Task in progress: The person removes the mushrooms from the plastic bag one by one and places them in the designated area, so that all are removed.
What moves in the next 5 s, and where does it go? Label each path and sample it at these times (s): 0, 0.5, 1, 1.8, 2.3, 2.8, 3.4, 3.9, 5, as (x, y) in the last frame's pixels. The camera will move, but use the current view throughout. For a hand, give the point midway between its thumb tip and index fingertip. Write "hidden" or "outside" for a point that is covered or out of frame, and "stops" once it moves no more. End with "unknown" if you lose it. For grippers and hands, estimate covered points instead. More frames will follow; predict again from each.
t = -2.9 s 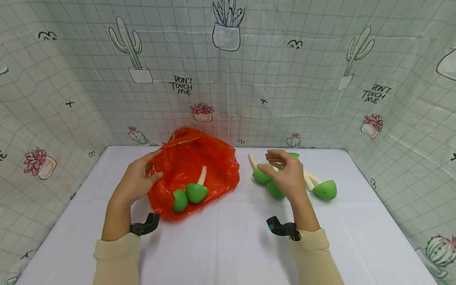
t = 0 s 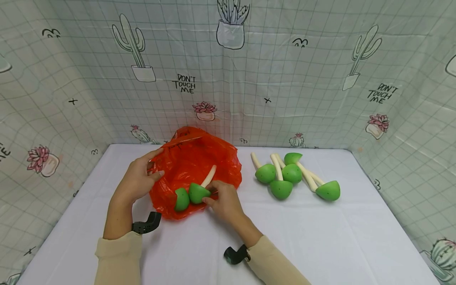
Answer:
green-capped toy mushroom: (200, 190) (199, 187) (196, 186) (215, 170) (235, 161) (260, 161) (291, 166) (307, 173) (308, 189)
right hand: (206, 194) (206, 192) (204, 191) (225, 176) (245, 168) (268, 168) (298, 172) (314, 177) (316, 191)

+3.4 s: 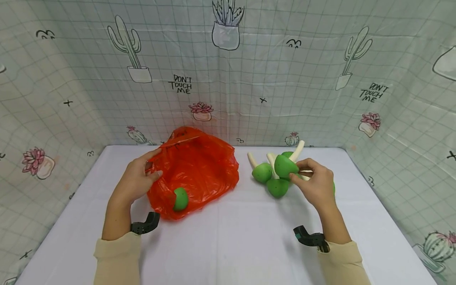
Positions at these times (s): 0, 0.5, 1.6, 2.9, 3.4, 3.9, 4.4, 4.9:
green-capped toy mushroom: (286, 164) (303, 171) (304, 186) stops
right hand: (294, 170) (309, 175) (311, 188) (308, 184) (296, 175) (254, 176) (213, 184) (189, 191)

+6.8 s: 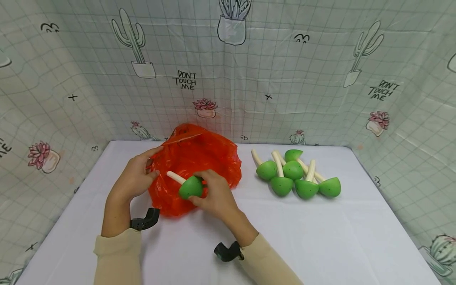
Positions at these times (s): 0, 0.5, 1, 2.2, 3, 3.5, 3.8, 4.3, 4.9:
green-capped toy mushroom: (189, 186) (205, 176) (246, 159) (315, 150) (338, 162) (336, 166) (338, 166) (340, 172) (340, 174)
right hand: (194, 186) (212, 176) (252, 160) (321, 150) (344, 161) (342, 164) (344, 164) (347, 170) (345, 173)

